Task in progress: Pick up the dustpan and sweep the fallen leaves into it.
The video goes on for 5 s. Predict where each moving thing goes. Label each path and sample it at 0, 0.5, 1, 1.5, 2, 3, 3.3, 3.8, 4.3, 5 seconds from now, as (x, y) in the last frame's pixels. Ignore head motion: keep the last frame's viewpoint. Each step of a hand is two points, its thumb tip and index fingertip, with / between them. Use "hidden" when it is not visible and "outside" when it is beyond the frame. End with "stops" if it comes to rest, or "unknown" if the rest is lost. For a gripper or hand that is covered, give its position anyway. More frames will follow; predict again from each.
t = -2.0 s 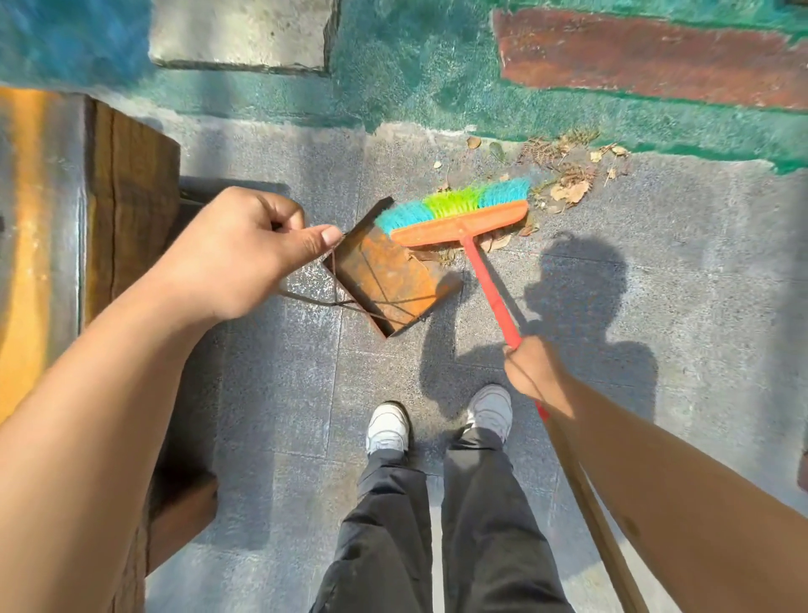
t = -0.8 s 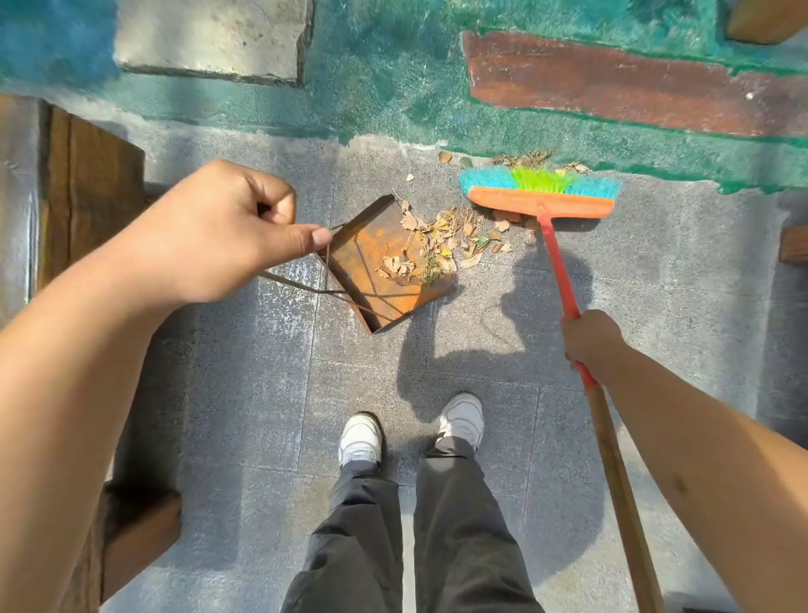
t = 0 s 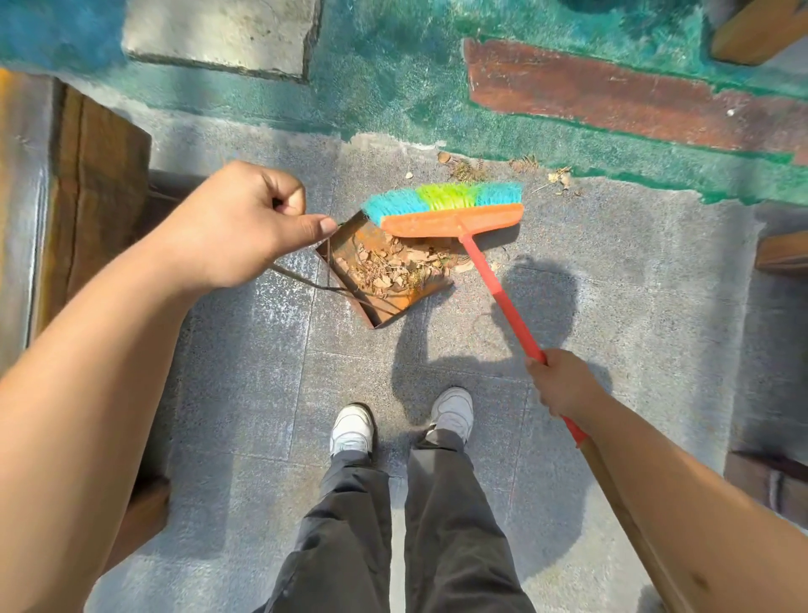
broom with blue-green bristles and red handle: (490, 281) (490, 270) (495, 242) (531, 215) (481, 270) (439, 292) (441, 291) (439, 295) (439, 290) (477, 274)
rusty long-handled metal dustpan: (379, 265) (394, 252) (415, 225) (427, 215) (418, 224) (399, 247) (395, 247) (391, 251) (392, 244) (395, 244)
pile of dry fallen leaves: (401, 265) (412, 243) (423, 229) (427, 227) (417, 240) (400, 257) (395, 253) (394, 260) (383, 242) (388, 236)
left hand: (336, 221)/(272, 228) (353, 209)/(286, 217) (375, 174)/(310, 184) (372, 181)/(319, 193) (372, 180)/(316, 194) (374, 183)/(315, 201) (369, 180)/(310, 198) (373, 181)/(315, 195) (371, 183)/(314, 197) (373, 182)/(318, 203)
right hand: (528, 358)/(533, 377) (519, 332)/(513, 344) (524, 317)/(521, 324) (541, 267)/(539, 284) (515, 339)/(515, 352) (477, 374)/(486, 396) (466, 365)/(471, 387) (473, 377)/(482, 399) (485, 386)/(475, 397) (523, 375)/(509, 391)

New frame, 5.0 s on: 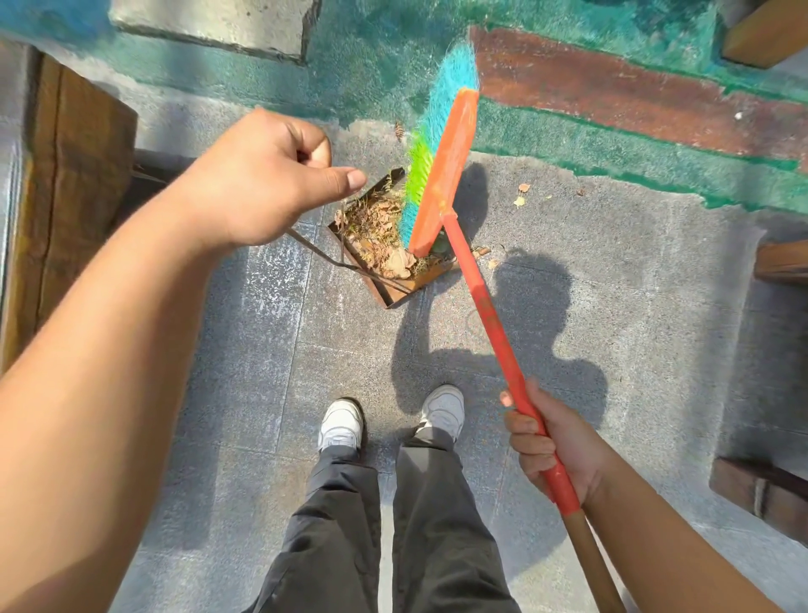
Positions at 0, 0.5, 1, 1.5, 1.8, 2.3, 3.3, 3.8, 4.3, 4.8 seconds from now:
broom with blue-green bristles and red handle: (475, 276) (487, 261) (515, 193) (492, 171) (530, 234) (566, 244) (566, 287) (517, 342) (509, 294) (500, 267)
rusty long-handled metal dustpan: (389, 243) (395, 239) (405, 225) (391, 213) (394, 210) (357, 228) (338, 255) (353, 268) (347, 276) (334, 282)
pile of dry fallen leaves: (381, 233) (397, 231) (397, 217) (397, 217) (397, 217) (359, 228) (340, 249) (354, 265) (348, 272) (338, 275)
left hand: (367, 173)/(306, 195) (367, 173)/(305, 193) (369, 169)/(303, 193) (343, 169)/(283, 191) (353, 180)/(287, 194) (292, 194)/(235, 205) (248, 244)/(168, 240) (266, 243)/(212, 246) (254, 239)/(187, 240) (256, 244)/(205, 254)
right hand: (518, 384)/(503, 399) (512, 368)/(522, 382) (529, 256)/(532, 271) (519, 219)/(510, 212) (575, 290)/(552, 269) (587, 290)/(574, 272) (595, 360)/(582, 328) (535, 412)/(528, 377) (555, 369)/(539, 338) (522, 333)/(516, 299)

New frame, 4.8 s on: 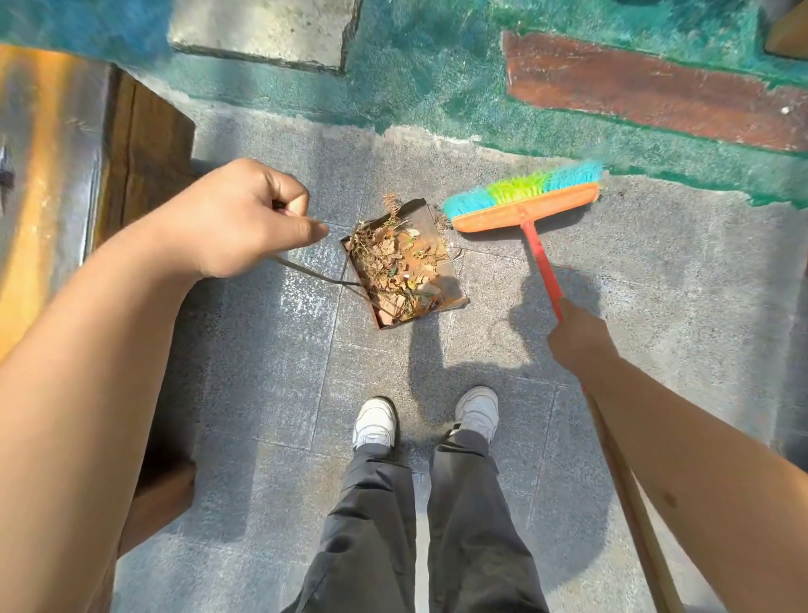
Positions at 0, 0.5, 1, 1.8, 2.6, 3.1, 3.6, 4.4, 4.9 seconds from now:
broom with blue-green bristles and red handle: (543, 262) (580, 283) (528, 309) (533, 286) (558, 286) (573, 307) (728, 292) (672, 317) (682, 327)
rusty long-handled metal dustpan: (399, 265) (399, 264) (391, 266) (414, 267) (425, 274) (429, 261) (557, 225) (695, 203) (670, 208)
pile of dry fallen leaves: (395, 263) (394, 262) (386, 264) (402, 266) (410, 271) (413, 260) (517, 231) (635, 210) (612, 217)
left hand: (327, 230)/(287, 237) (329, 232)/(276, 234) (327, 234)/(270, 234) (332, 239)/(280, 247) (337, 254)/(278, 264) (342, 249)/(279, 255) (493, 223)/(417, 207) (627, 190)/(601, 183) (606, 189)/(584, 183)
right hand: (567, 327)/(559, 294) (614, 358)/(598, 338) (564, 385)/(557, 354) (566, 357)/(553, 329) (581, 352)/(575, 318) (598, 384)/(585, 350) (736, 358)/(727, 330) (711, 386)/(690, 360) (738, 442)/(722, 402)

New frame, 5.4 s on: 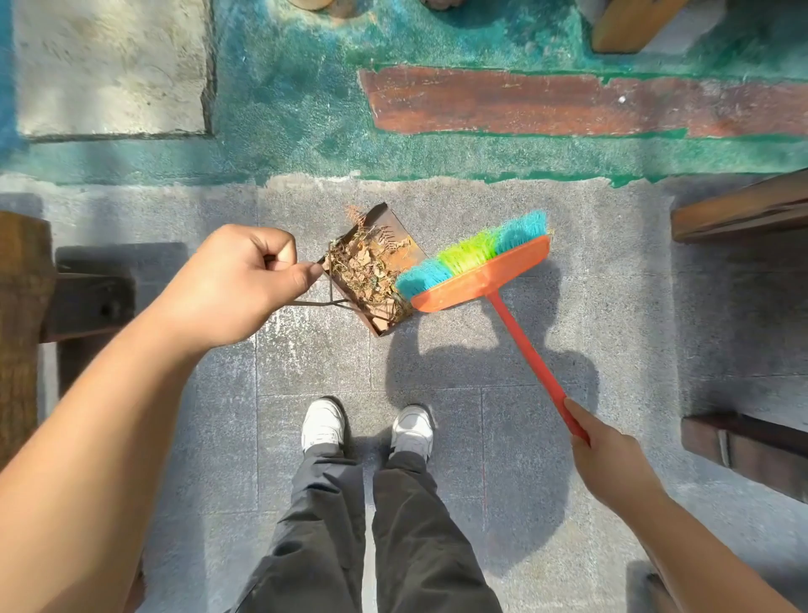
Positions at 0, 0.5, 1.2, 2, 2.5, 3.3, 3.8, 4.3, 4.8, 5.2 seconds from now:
broom with blue-green bristles and red handle: (518, 335) (532, 326) (547, 307) (428, 307) (468, 320) (465, 339) (433, 296) (407, 324) (426, 308) (454, 312)
rusty long-handled metal dustpan: (377, 270) (344, 256) (338, 238) (346, 242) (346, 247) (327, 244) (299, 235) (284, 227) (303, 223) (285, 217)
pile of dry fallen leaves: (370, 269) (337, 254) (332, 240) (337, 245) (341, 248) (311, 244) (298, 236) (284, 203) (292, 197) (275, 219)
left hand: (320, 266)/(267, 284) (282, 249)/(225, 271) (289, 238)/(233, 257) (307, 246)/(252, 262) (284, 219)/(238, 247) (270, 201)/(221, 230) (258, 199)/(209, 227) (224, 141)/(175, 184) (224, 147)/(188, 192) (213, 151)/(176, 202)
right hand: (577, 433)/(564, 395) (595, 420)/(578, 383) (619, 424)/(606, 383) (496, 415)/(483, 381) (522, 422)/(510, 393) (529, 437)/(517, 398) (478, 400)/(473, 364) (464, 414)/(454, 378) (477, 402)/(469, 367) (498, 404)/(490, 371)

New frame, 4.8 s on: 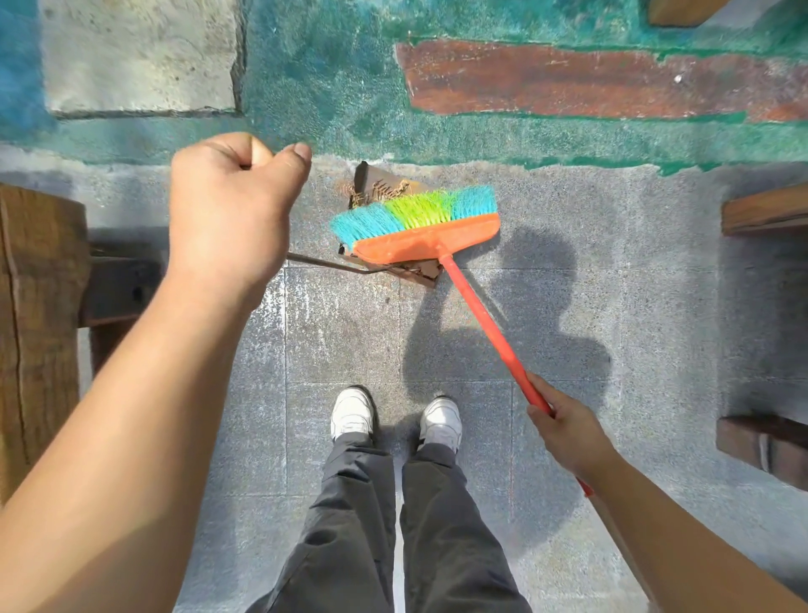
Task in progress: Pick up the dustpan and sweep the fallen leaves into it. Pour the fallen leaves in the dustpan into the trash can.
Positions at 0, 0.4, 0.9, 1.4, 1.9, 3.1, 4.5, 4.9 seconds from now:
broom with blue-green bristles and red handle: (477, 306) (507, 312) (539, 264) (527, 255) (528, 294) (502, 317) hidden hidden
rusty long-handled metal dustpan: (389, 225) (370, 218) (344, 228) (342, 245) (323, 239) (300, 230) hidden hidden
pile of dry fallen leaves: (379, 196) (359, 220) (341, 233) (337, 249) (320, 241) (296, 235) hidden hidden
left hand: (309, 138)/(271, 190) (298, 144)/(256, 200) (284, 180)/(239, 226) (287, 210)/(242, 250) (274, 216)/(228, 256) (239, 218)/(192, 263) unknown
right hand: (531, 407)/(522, 369) (554, 410)/(546, 375) (551, 366)/(558, 336) (550, 343)/(545, 305) (588, 409)/(579, 371) (555, 438)/(544, 395) unknown

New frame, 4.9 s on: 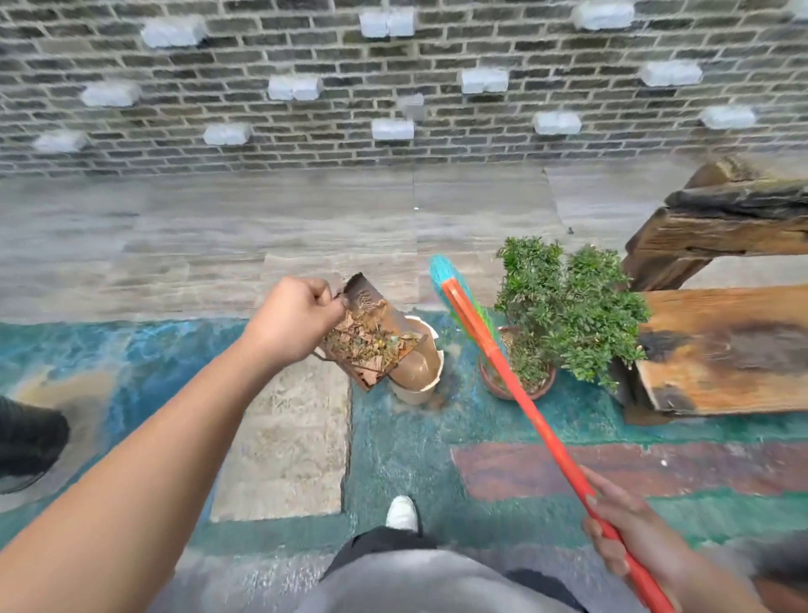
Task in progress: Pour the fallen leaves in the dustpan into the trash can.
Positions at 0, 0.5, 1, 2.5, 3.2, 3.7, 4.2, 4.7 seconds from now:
broom with blue-green bristles and red handle: (511, 379) (506, 355) (511, 352) (518, 358) (524, 357) (527, 357) (530, 362) (534, 361)
rusty long-handled metal dustpan: (366, 334) (389, 278) (414, 286) (422, 303) (421, 307) (417, 294) (412, 304) (410, 299)
pile of dry fallen leaves: (364, 339) (396, 284) (415, 284) (419, 297) (418, 305) (423, 300) (420, 321) (418, 316)
left hand: (344, 297)/(317, 313) (397, 291)/(380, 296) (432, 347)/(428, 352) (460, 382)/(467, 391) (491, 355)/(498, 357) (482, 341)/(487, 343) (474, 336)/(479, 341) (470, 328)/(476, 329)
right hand: (582, 503)/(568, 462) (556, 437)/(544, 409) (555, 414)/(544, 389) (549, 413)/(542, 390) (556, 416)/(549, 392) (562, 418)/(553, 392) (567, 422)/(556, 396) (572, 425)/(561, 397)

